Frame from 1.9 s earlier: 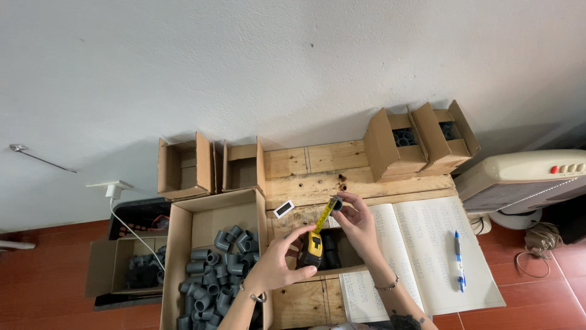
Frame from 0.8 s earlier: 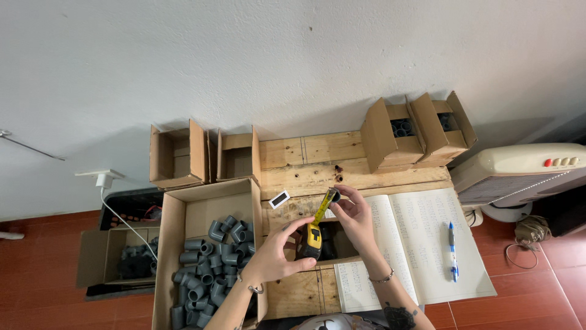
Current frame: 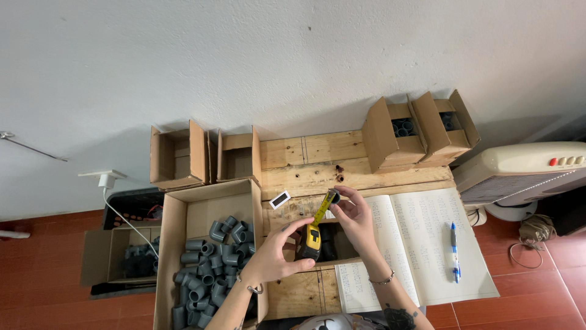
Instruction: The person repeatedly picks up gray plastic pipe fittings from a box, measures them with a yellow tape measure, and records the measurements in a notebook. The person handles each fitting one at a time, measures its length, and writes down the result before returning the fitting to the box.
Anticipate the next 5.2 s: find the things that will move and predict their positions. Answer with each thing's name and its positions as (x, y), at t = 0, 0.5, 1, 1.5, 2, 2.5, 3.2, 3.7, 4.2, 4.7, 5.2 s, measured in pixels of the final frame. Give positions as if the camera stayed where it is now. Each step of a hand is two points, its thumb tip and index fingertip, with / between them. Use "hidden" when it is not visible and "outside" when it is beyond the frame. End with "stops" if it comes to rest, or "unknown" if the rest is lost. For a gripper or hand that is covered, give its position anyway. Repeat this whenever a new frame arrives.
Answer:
gray plastic elbow fitting: (334, 197) (338, 196) (338, 195) (337, 195) (338, 196) (339, 196) (346, 196) (347, 196) (346, 196) (347, 196) (338, 200)
right hand: (330, 206)/(334, 189) (339, 200)/(339, 198) (338, 199)/(340, 201) (338, 199)/(339, 200) (339, 199)/(340, 200) (339, 199)/(338, 192) (350, 196)/(339, 192) (349, 197)/(340, 193) (350, 197)/(339, 192) (351, 196)/(343, 195) (340, 205)/(336, 186)

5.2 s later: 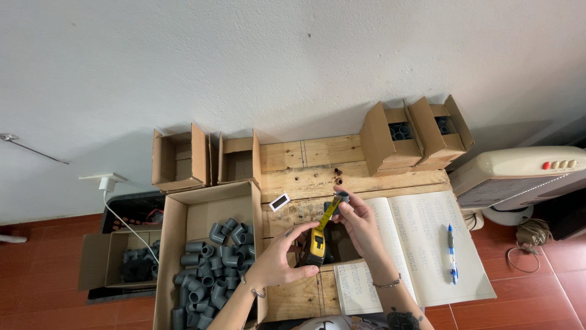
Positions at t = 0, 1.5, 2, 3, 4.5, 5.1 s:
right hand: (340, 206)/(335, 188) (341, 203)/(330, 195) (341, 203)/(331, 195) (334, 210)/(342, 201) (341, 206)/(343, 198) (352, 199)/(336, 192)

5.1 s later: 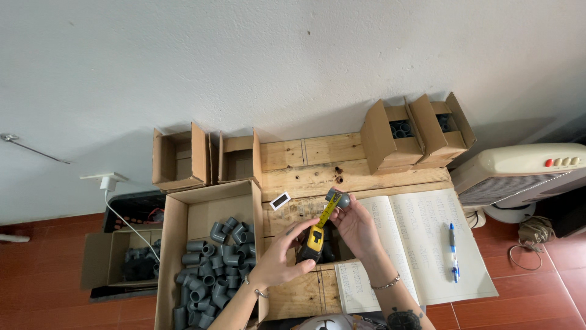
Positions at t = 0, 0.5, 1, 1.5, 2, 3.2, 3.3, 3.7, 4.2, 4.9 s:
yellow and black tape measure: (313, 243) (315, 245) (316, 245) (316, 245) (313, 243) (313, 242) (313, 242) (313, 242) (290, 220) (284, 232)
gray plastic elbow fitting: (340, 198) (340, 198) (341, 198) (340, 198) (336, 195) (334, 194) (334, 194) (334, 194) (340, 199) (335, 215)
left hand: (315, 262)/(320, 220) (318, 265)/(322, 222) (319, 265)/(322, 222) (318, 265)/(322, 222) (315, 262)/(320, 220) (317, 259)/(320, 220) (317, 260)/(321, 220) (318, 260)/(320, 221) (299, 234)/(286, 197) (284, 244)/(287, 219)
right hand: (352, 198)/(336, 190) (352, 197)/(335, 189) (352, 197)/(335, 189) (352, 198)/(335, 190) (350, 199)/(343, 195) (344, 204)/(340, 194) (344, 204)/(340, 194) (345, 204)/(340, 194) (355, 206)/(346, 195) (352, 210)/(336, 205)

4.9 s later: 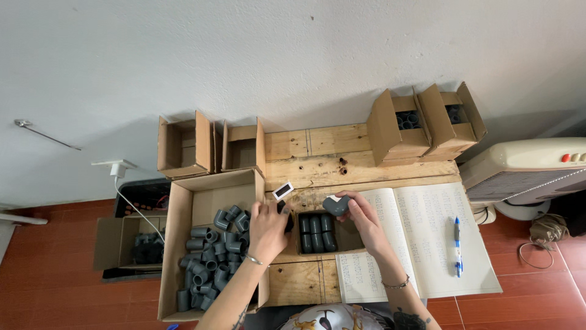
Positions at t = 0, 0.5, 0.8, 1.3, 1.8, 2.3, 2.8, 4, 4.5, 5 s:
gray plastic elbow fitting: (335, 205) (333, 224) (340, 237) (341, 242) stops
blue and white pen: (458, 247) (458, 247) (458, 247) (458, 247) (458, 247) (497, 271) (496, 271) (446, 235) stops
left hand: (285, 232)/(289, 208) (282, 229)/(290, 204) (329, 249)/(319, 214) (325, 250)/(317, 215) (325, 248)/(320, 215) (323, 247)/(319, 214) (323, 248)/(319, 214) (321, 246)/(319, 216) (261, 209)/(266, 201) (224, 222)/(222, 212)
right hand: (353, 201)/(337, 196) (337, 220)/(330, 213) (340, 231)/(341, 233) (349, 223)/(340, 217) (453, 239)/(455, 220) (481, 259)/(480, 253) (467, 266)/(465, 274) (464, 229)/(449, 217) (406, 210)/(392, 205) (375, 206)/(362, 205)

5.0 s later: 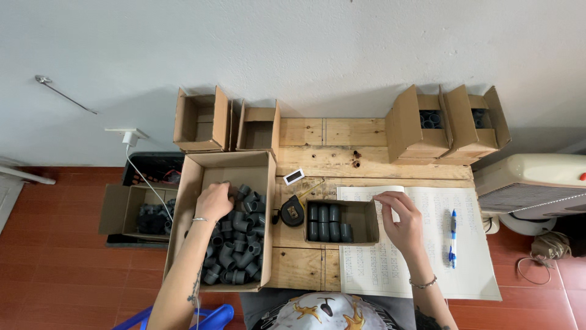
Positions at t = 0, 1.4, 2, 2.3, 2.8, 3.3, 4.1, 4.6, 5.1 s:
yellow and black tape measure: (292, 213) (294, 208) (325, 220) (324, 222) stops
gray plastic elbow fitting: (229, 196) (347, 182) (351, 179) stops
left hand: (231, 200)/(230, 190) (287, 215)/(299, 195) (325, 237)/(335, 195) (324, 239)/(333, 197) (325, 237)/(333, 197) (324, 238)/(333, 197) (325, 241)/(333, 198) stops
right hand: (387, 201)/(374, 198) (346, 190)/(352, 173) (348, 189)/(353, 174) (349, 189)/(354, 174) (348, 189)/(353, 174) (348, 189)/(354, 174) (353, 186)/(355, 179) (357, 185)/(358, 187) (354, 186)/(357, 186)

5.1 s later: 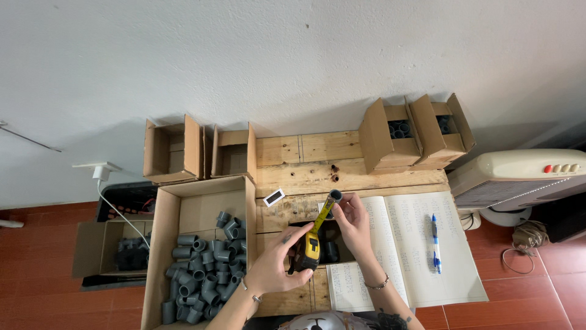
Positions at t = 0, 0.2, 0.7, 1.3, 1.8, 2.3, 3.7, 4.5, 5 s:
right hand: (334, 205)/(337, 205) (333, 205)/(336, 205) (334, 205)/(336, 206) (338, 202)/(338, 202) (345, 200)/(346, 206) (345, 199)/(346, 204) (344, 199)/(346, 202) (332, 208)/(323, 195) (332, 207)/(323, 196)

